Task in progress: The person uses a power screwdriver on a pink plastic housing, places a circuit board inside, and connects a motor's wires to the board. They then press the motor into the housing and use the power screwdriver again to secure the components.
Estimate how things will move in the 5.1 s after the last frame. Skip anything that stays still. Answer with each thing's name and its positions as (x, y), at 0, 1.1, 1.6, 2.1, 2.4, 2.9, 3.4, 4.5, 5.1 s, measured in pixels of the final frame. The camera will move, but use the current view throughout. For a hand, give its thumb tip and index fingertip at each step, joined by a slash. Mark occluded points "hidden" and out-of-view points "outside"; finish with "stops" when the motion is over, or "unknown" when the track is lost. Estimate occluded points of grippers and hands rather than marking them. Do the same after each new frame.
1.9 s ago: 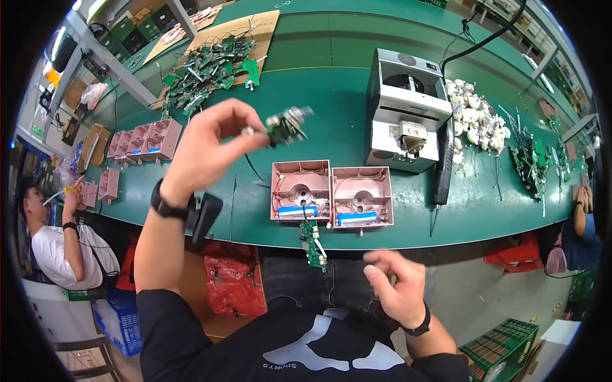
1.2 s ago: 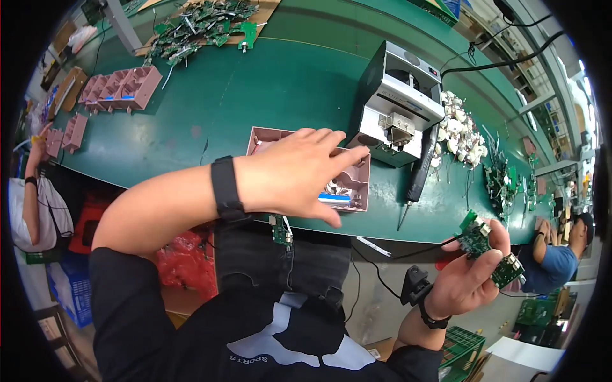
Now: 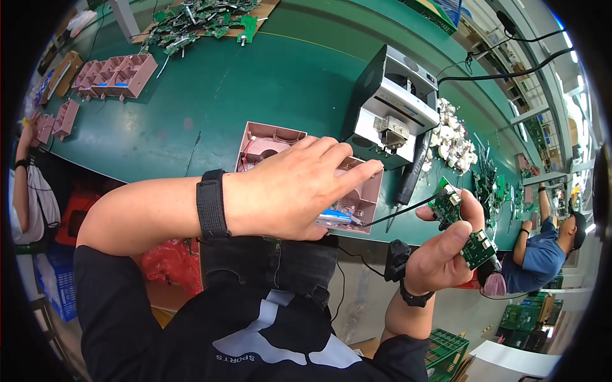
green circuit board: (459, 222) (370, 271) (336, 293) (335, 235) (328, 221) (326, 216) stops
pink plastic housing: (346, 195) (360, 198) (360, 221) (349, 189) (335, 176) (333, 172) stops
white motor with wires: hidden hidden hidden hidden hidden hidden (430, 169) (499, 144) hidden
left hand: (315, 218)/(378, 165) (321, 241)/(347, 217) (304, 260)/(333, 239) (318, 222)/(341, 204) (313, 207)/(327, 190) (300, 201)/(325, 183) (297, 324)/(320, 300) (289, 313)/(304, 290) (292, 317)/(310, 296)
right hand: (464, 226)/(463, 188) (347, 270)/(345, 263) (370, 222)/(390, 201) (330, 241)/(326, 235) (330, 231)/(332, 225) (428, 173)/(436, 162) (425, 178)/(430, 158) (508, 127)/(502, 130) (515, 133)/(512, 134)

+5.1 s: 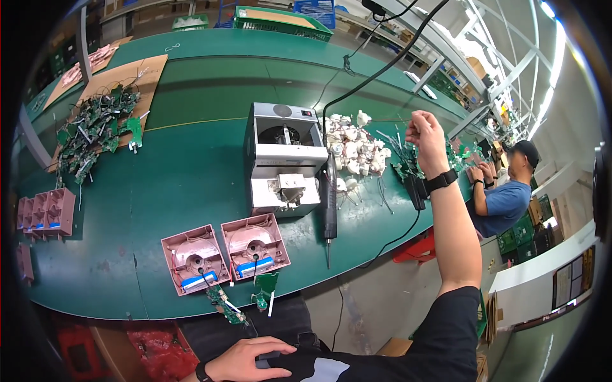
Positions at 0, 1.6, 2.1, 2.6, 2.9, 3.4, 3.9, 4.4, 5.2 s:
white motor with wires: hidden (334, 240) (306, 248) (295, 278) (291, 279) (289, 282) (290, 279) (285, 294) (280, 293)
white motor with wires: hidden (238, 343) (237, 296) (209, 297) (222, 298) (235, 308) (221, 306) (219, 307) (227, 315)
left hand: (290, 374)/(294, 351) (252, 339)/(257, 340) (275, 292)/(268, 266) (241, 282)/(242, 269) (255, 283)/(251, 262) (262, 294)/(260, 285) (247, 294)/(243, 292) (243, 290)/(236, 285) (258, 306)/(257, 295)
right hand: (412, 112)/(409, 113) (314, 279)/(324, 241) (300, 246)/(288, 249) (286, 282)/(280, 282) (282, 285)/(274, 280) (283, 289)/(274, 283) (284, 284)/(273, 279) (279, 303)/(268, 293) (269, 307)/(268, 290)

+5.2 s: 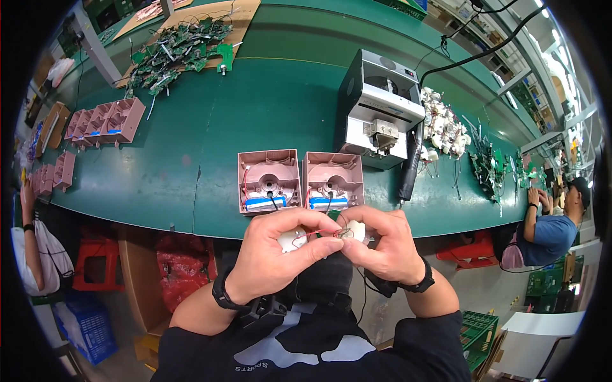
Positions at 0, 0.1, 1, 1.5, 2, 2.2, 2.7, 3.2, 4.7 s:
white motor with wires: (353, 232) (352, 232) (363, 247) (366, 273) (394, 249) (371, 256) (373, 284) (336, 280) (338, 187)
white motor with wires: (292, 240) (292, 239) (262, 222) (274, 240) (286, 255) (309, 268) (302, 281) (297, 285) hidden
left hand: (329, 239)/(332, 227) (330, 239)/(329, 228) (295, 204)/(298, 197) (282, 190)/(283, 193) (327, 255)/(327, 236) (343, 272)/(349, 250) (327, 272)/(329, 268) (332, 291)/(334, 261) (334, 268)/(334, 245)
right hand: (337, 244)/(340, 227) (337, 246)/(340, 228) (349, 262)/(346, 239) (357, 293)/(348, 271) (379, 281)/(381, 240) (350, 281)/(360, 241) (347, 320)/(359, 268) (333, 292)/(335, 264) (361, 200)/(344, 185)

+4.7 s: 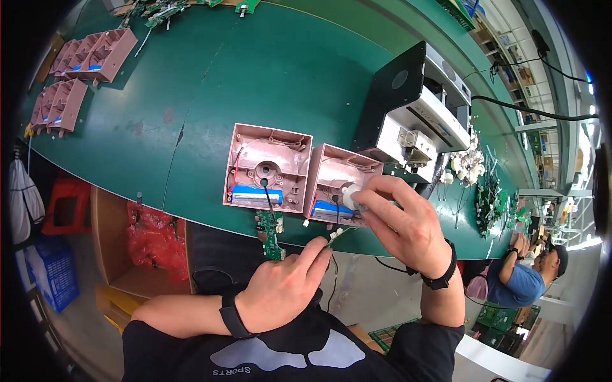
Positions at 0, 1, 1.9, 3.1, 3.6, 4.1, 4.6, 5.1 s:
white motor with wires: hidden hidden (250, 282) (247, 270) (302, 202) (267, 180) (267, 179) (274, 168)
left hand: (317, 274)/(324, 251) (326, 284)/(328, 257) (233, 307)/(275, 216) (242, 273)/(247, 248) (233, 221)/(214, 166) (254, 208)/(240, 124) (253, 208)/(239, 121) (273, 170)/(291, 116)
right hand: (370, 214)/(359, 197) (372, 232)/(353, 210) (266, 288)/(271, 269) (252, 290)/(259, 272) (313, 221)/(319, 197) (283, 199)/(268, 173) (301, 205)/(273, 181) (285, 259)/(272, 227)

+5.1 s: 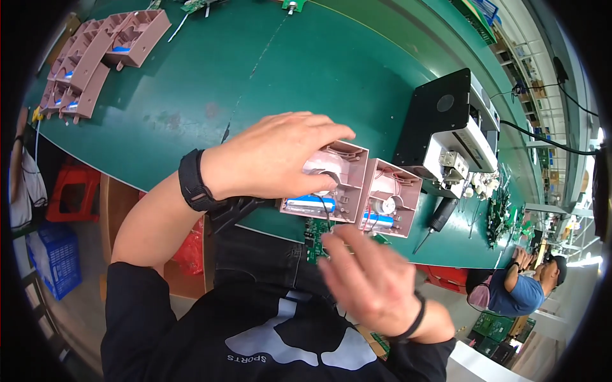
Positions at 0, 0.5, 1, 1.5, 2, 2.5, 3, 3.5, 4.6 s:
pink plastic housing: (328, 182) (326, 186) (330, 182) (320, 176) (314, 174) (316, 174) (318, 176) (321, 179) (325, 181)
white motor with wires: (327, 179) (327, 187) (329, 185) (319, 182) (313, 180) (314, 180) (318, 182) (320, 185) (324, 186)
black power screwdriver: (446, 209) (446, 209) (446, 209) (453, 192) (507, 217) (544, 211) (525, 230) (501, 230) (532, 204)
left hand: (325, 180)/(347, 128) (326, 188)/(344, 144) (326, 187)/(352, 141) (317, 187)/(336, 138) (309, 189)/(325, 133) (310, 183)/(330, 135) (310, 185)/(333, 139) (315, 186)/(337, 143) (322, 187)/(341, 142)
right hand: (334, 266)/(330, 238) (303, 267)/(313, 232) (336, 270)/(350, 247) (445, 201)/(468, 191) (517, 207)/(519, 190) (568, 198)/(559, 187) (555, 218)/(541, 200) (515, 217)/(508, 194) (563, 193)/(552, 174)

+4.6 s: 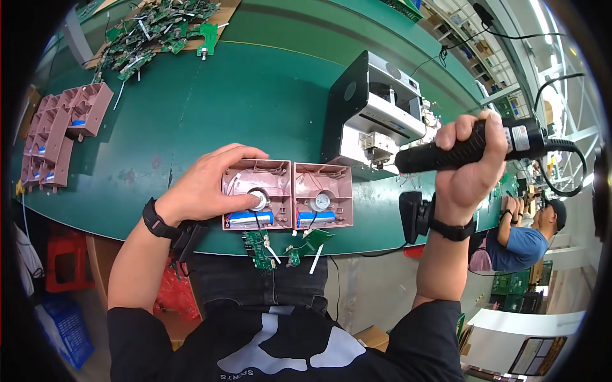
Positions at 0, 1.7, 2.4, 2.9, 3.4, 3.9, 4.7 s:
black power screwdriver: (469, 147) (460, 150) (347, 189) (347, 176) (470, 153) (363, 228) (277, 193)
left hand: (255, 200)/(262, 157) (258, 202)/(266, 160) (262, 202)/(270, 160) (263, 203)/(273, 161) (256, 166)/(265, 155) (258, 159)/(267, 155) (261, 160)/(270, 158)
right hand: (499, 121)/(480, 109) (508, 129)/(481, 113) (349, 184)/(348, 135) (346, 168)/(342, 132) (508, 128)/(486, 114) (479, 286)/(407, 159) (249, 184)/(270, 139)

